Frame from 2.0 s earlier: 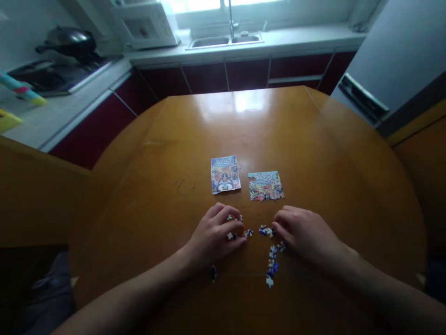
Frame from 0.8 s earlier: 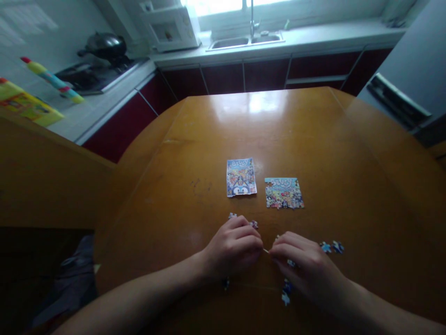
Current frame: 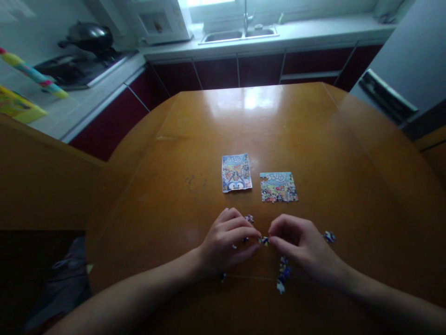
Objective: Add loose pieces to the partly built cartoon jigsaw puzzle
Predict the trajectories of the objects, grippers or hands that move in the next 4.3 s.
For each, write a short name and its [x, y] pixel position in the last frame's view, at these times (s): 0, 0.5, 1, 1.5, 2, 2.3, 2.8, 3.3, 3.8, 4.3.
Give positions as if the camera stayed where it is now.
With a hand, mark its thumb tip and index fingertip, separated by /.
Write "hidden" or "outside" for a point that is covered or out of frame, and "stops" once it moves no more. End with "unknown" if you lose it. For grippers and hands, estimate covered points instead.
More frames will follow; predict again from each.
small multicolored jigsaw piece: [265, 241] [262, 241] [262, 240] [262, 239] [262, 239] [262, 240] [275, 202] stops
left hand: [259, 242]/[260, 238] [258, 242]/[258, 239] [258, 242]/[256, 239] [256, 240]/[256, 237] [257, 241]/[256, 238] [257, 241]/[255, 239] [256, 238]/[254, 234] [254, 236]/[254, 234] [249, 234]/[254, 234] [248, 233]/[255, 234]
right hand: [270, 239]/[271, 240] [270, 245]/[267, 242] [270, 244]/[267, 241] [269, 243]/[268, 243] [269, 242]/[269, 242] [269, 243]/[267, 243] [280, 206]/[280, 206] [279, 204]/[274, 204] [278, 206]/[276, 211] [276, 210]/[272, 212]

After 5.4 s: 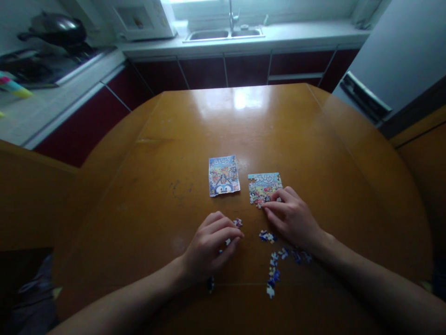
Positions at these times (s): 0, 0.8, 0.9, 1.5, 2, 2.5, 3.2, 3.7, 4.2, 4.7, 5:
left hand: [235, 239]/[242, 240] [232, 236]/[238, 237] [227, 228]/[233, 229] [209, 199]/[212, 202] [204, 194]/[207, 199] [188, 185]/[193, 190] [210, 202]/[213, 204] [214, 215]/[216, 217] [216, 213]/[217, 215] [217, 218]/[216, 219] [218, 216]/[218, 216]
right hand: [268, 209]/[262, 211] [270, 205]/[263, 206] [272, 202]/[266, 200] [269, 203]/[266, 191] [277, 196]/[274, 185] [291, 187]/[291, 181] stops

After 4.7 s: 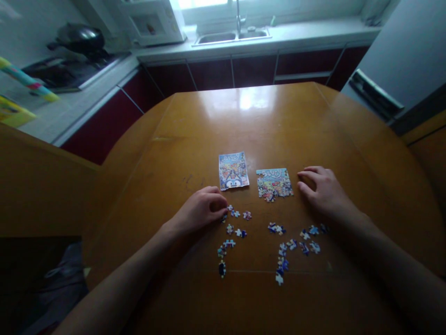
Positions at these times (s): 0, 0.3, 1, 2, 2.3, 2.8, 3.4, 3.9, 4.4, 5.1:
left hand: [227, 209]/[227, 211] [228, 208]/[228, 208] [224, 223]/[224, 217] [236, 217]/[237, 211] [246, 218]/[250, 214] [246, 220]/[250, 215] [249, 223]/[245, 218] [239, 210]/[240, 208] [230, 237]/[228, 230] [233, 226]/[234, 225]

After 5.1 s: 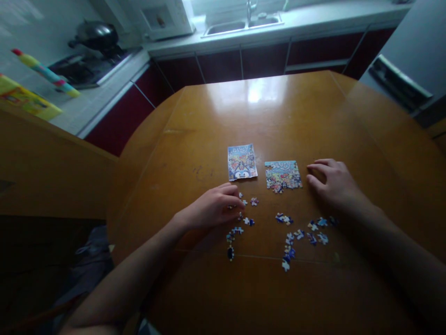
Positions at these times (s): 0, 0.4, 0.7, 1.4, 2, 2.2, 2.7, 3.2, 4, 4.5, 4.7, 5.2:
small white and blue jigsaw piece: [239, 217] [239, 217] [239, 217] [238, 216] [274, 214] [282, 212] [283, 196] [285, 186] stops
left hand: [241, 214]/[242, 213] [235, 216]/[236, 214] [236, 219]/[236, 218] [235, 217]/[235, 218] [268, 217]/[268, 214] [275, 216]/[277, 213] [280, 203]/[280, 199] [274, 196]/[283, 190] [273, 196]/[284, 190] [275, 199]/[284, 192] stops
right hand: [308, 175]/[307, 170] [308, 175]/[307, 170] [308, 175]/[307, 170] [307, 176]/[306, 171] [288, 224]/[283, 219] [289, 220]/[285, 221] [288, 203]/[285, 204] [292, 192]/[287, 192] [291, 194]/[285, 193] [291, 196]/[286, 195] [291, 196]/[286, 196] [294, 190]/[290, 191]

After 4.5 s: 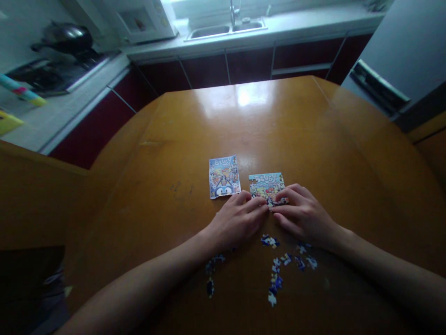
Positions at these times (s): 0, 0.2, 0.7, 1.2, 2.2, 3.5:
left hand: [261, 219]/[271, 210] [262, 219]/[271, 210] [261, 219]/[272, 210] [261, 219]/[273, 210] [264, 212]/[270, 207] [220, 217]/[225, 216]
right hand: [277, 216]/[272, 215] [277, 215]/[272, 215] [280, 209]/[276, 209] [279, 208]/[273, 205] [306, 177]/[293, 180] [309, 173]/[300, 179]

